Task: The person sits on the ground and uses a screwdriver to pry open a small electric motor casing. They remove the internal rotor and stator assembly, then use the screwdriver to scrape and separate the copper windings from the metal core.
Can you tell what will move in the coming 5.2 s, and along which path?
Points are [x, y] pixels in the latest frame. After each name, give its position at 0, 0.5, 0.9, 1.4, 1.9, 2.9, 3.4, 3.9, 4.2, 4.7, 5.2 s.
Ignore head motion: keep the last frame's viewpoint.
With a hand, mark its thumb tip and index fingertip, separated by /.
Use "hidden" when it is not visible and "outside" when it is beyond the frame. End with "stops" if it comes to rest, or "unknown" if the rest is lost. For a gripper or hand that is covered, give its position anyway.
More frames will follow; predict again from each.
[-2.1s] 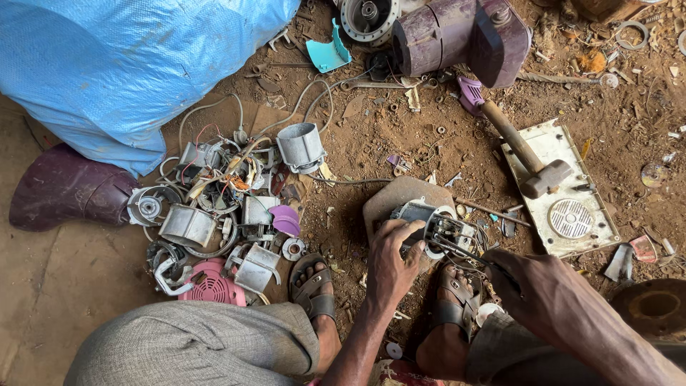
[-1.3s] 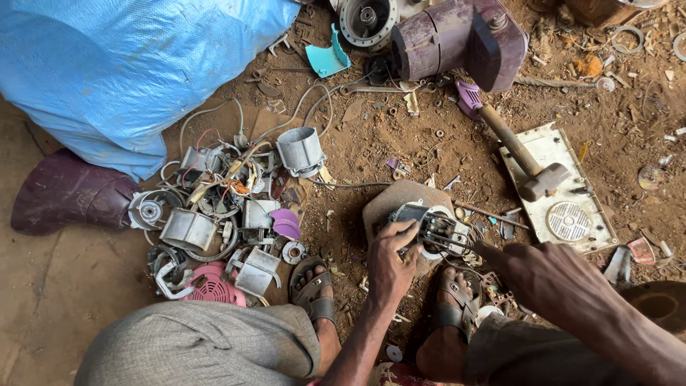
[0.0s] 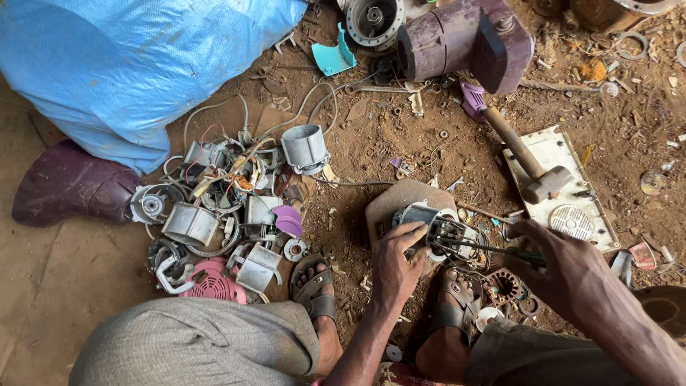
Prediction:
left hand: [427, 250]/[423, 226] [427, 249]/[422, 226] [427, 249]/[422, 226] [427, 249]/[421, 226] [429, 245]/[423, 225] [426, 245]/[438, 237] [415, 220]/[415, 207] [433, 241]/[433, 221] stops
right hand: [503, 262]/[512, 238] [524, 261]/[527, 250] [526, 264]/[529, 260] [521, 261]/[520, 248] [506, 261]/[502, 243] [509, 270]/[512, 250] [514, 258]/[515, 235] [506, 251]/[507, 246] [506, 252]/[508, 247] [501, 251]/[504, 244] [501, 245]/[496, 234]

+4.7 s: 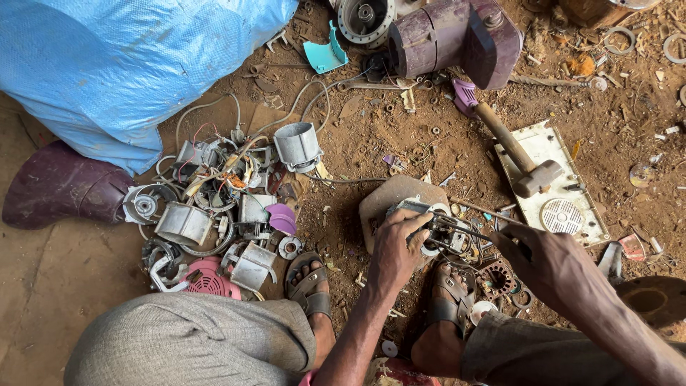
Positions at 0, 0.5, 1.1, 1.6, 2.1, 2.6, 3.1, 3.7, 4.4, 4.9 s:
green-handled screwdriver: [487, 238] [488, 230] [490, 228] [493, 229] [496, 230] [499, 226] [495, 230] [498, 228] [501, 232] [531, 217]
left hand: [428, 234]/[431, 214] [429, 233]/[430, 213] [430, 233]/[430, 212] [430, 231]/[428, 212] [430, 231]/[430, 212] [431, 231]/[430, 212] [432, 231]/[430, 211] [431, 232]/[432, 213] [431, 227]/[440, 211] [437, 212]/[434, 208]
right hand: [494, 241]/[498, 235] [495, 235]/[490, 225] [493, 236]/[494, 209] [517, 237]/[521, 225] [501, 237]/[510, 210] [506, 241]/[505, 213] [518, 240]/[522, 226] [507, 235]/[502, 213] [518, 250]/[517, 228] [548, 238]/[552, 215]

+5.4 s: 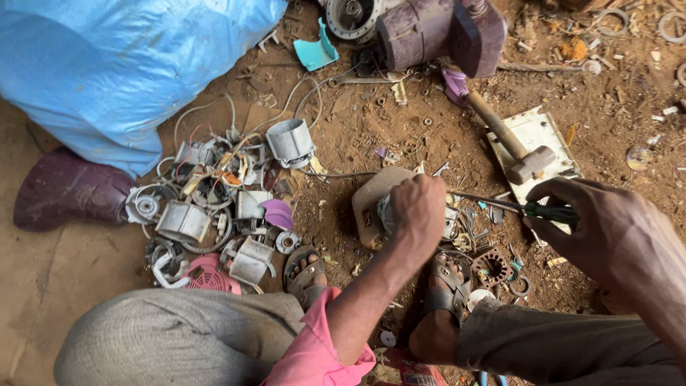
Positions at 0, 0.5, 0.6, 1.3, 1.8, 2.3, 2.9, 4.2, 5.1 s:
green-handled screwdriver: [516, 207] [521, 207] [523, 207] [524, 205] [526, 196] [519, 199] [480, 221] [446, 231] [440, 240]
left hand: [425, 188]/[421, 202] [437, 204]/[432, 210] [442, 205]/[438, 210] [447, 257]/[424, 194] [442, 231]/[414, 174] [420, 230]/[430, 178] [390, 214]/[425, 161] [423, 242]/[390, 208] [427, 238]/[393, 210]
right hand: [535, 230]/[545, 209] [533, 223]/[545, 207] [532, 223]/[543, 208] [538, 221]/[549, 211] [534, 212]/[550, 201] [530, 214]/[547, 199] [490, 231]/[485, 211] [452, 243]/[448, 222] [464, 268]/[481, 277]

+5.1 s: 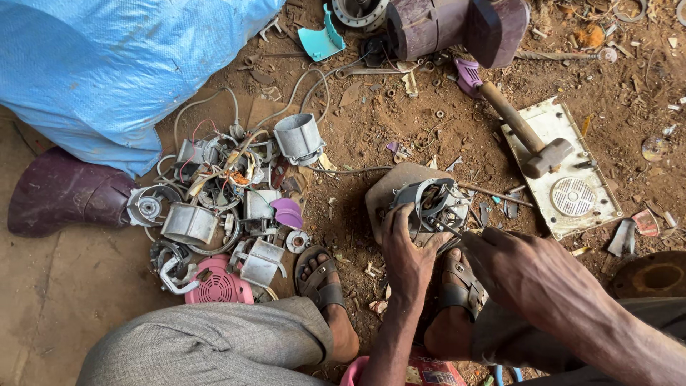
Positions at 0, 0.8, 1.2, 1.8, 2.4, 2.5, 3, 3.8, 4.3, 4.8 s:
green-handled screwdriver: [465, 237] [474, 223] [474, 232] [480, 203] [476, 218] [477, 218] [481, 213] [480, 213] stops
right hand: [492, 266]/[508, 275] [492, 239]/[485, 217] [481, 251]/[473, 228] [481, 206]/[477, 198] [480, 211]/[520, 228] [478, 212]/[519, 228] [476, 223]/[498, 205] [474, 215]/[473, 190] [490, 225]/[505, 219] [498, 215]/[498, 210]

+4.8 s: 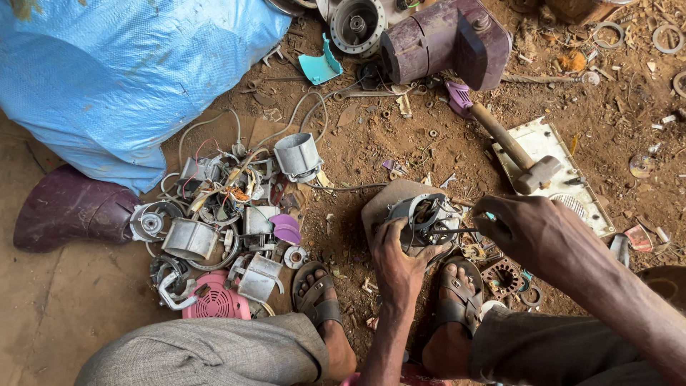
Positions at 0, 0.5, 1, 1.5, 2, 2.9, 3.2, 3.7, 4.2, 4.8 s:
green-handled screwdriver: [469, 229] [473, 225] [472, 226] [476, 226] [476, 230] [486, 236] [479, 241] [484, 236] [472, 238] [471, 239]
left hand: [439, 248]/[406, 221] [438, 247]/[405, 219] [440, 246]/[406, 218] [439, 247]/[405, 218] [435, 247]/[404, 217] [424, 241]/[427, 229] [421, 240]/[416, 227] [441, 251]/[420, 228] [437, 249]/[418, 226] [435, 249]/[417, 227]
right hand: [489, 228]/[490, 223] [470, 225]/[468, 200] [463, 235]/[462, 201] [476, 233]/[481, 220] [477, 236]/[479, 222] [492, 239]/[496, 230] [487, 238]/[491, 227] [493, 228]/[501, 225] [479, 232]/[520, 252] [493, 240]/[513, 245]

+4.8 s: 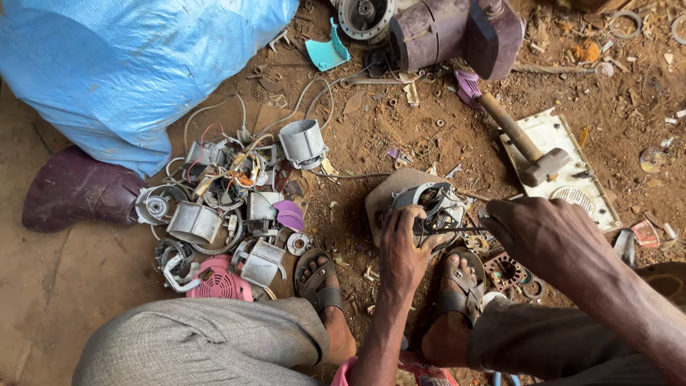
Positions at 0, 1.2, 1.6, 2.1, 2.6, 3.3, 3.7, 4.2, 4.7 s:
green-handled screwdriver: [477, 228] [480, 221] [482, 220] [484, 220] [487, 221] [487, 223] [501, 219] [523, 213] [515, 185]
left hand: [439, 238]/[422, 215] [439, 234]/[422, 211] [440, 234]/[422, 211] [444, 235]/[426, 210] [443, 238]/[445, 218] [427, 229]/[436, 219] [430, 231]/[434, 224] [368, 199]/[362, 182] [433, 240]/[405, 184]
right hand: [499, 230]/[519, 235] [506, 212]/[515, 213] [508, 213]/[522, 219] [512, 220]/[511, 209] [491, 225]/[488, 199] [496, 229]/[503, 218] [506, 222]/[509, 200] [530, 219]/[532, 195] [531, 197]/[533, 184]

